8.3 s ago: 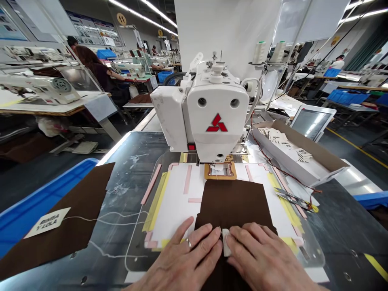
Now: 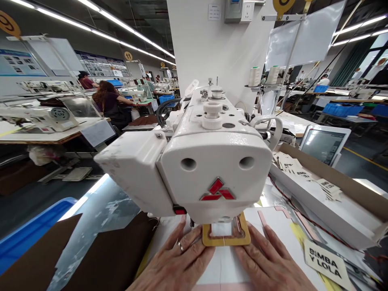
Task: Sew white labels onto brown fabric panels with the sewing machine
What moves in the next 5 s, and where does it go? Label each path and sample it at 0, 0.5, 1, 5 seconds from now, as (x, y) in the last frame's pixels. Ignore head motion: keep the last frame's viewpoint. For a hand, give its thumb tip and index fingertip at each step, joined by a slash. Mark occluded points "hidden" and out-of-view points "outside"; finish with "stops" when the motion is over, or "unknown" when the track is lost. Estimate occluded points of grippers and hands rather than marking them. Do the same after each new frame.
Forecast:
brown fabric panel: (114, 259) (114, 259) (114, 259) outside
right hand: (245, 287)/(231, 251) (246, 283)/(233, 250) (230, 285)/(222, 230) outside/(251, 255)

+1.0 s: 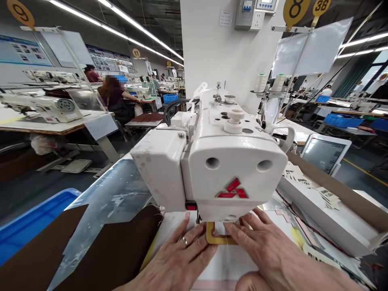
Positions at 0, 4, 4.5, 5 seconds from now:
brown fabric panel: (115, 253) outside (237, 290) (231, 288)
right hand: (233, 280)/(225, 229) (260, 290)/(253, 254) (222, 263)/(230, 250) outside/(251, 284)

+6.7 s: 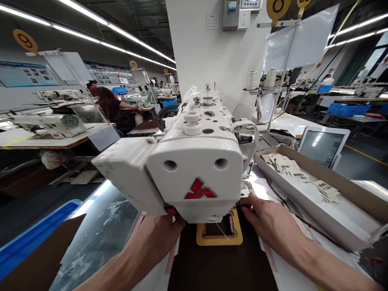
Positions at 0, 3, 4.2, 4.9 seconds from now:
left hand: (182, 218)/(178, 230) outside unknown
right hand: (248, 207)/(249, 212) outside/(253, 272) unknown

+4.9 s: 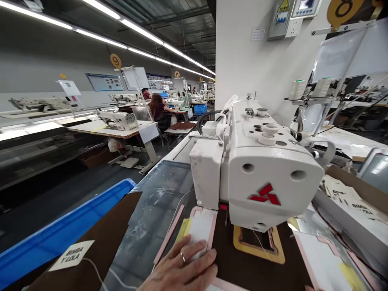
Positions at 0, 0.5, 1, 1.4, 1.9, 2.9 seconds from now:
brown fabric panel: (255, 263) (254, 261) (254, 260) (256, 266) (261, 271) (270, 273)
white needle thread: (259, 242) (259, 242) (259, 242) (256, 234) (259, 236) (264, 232)

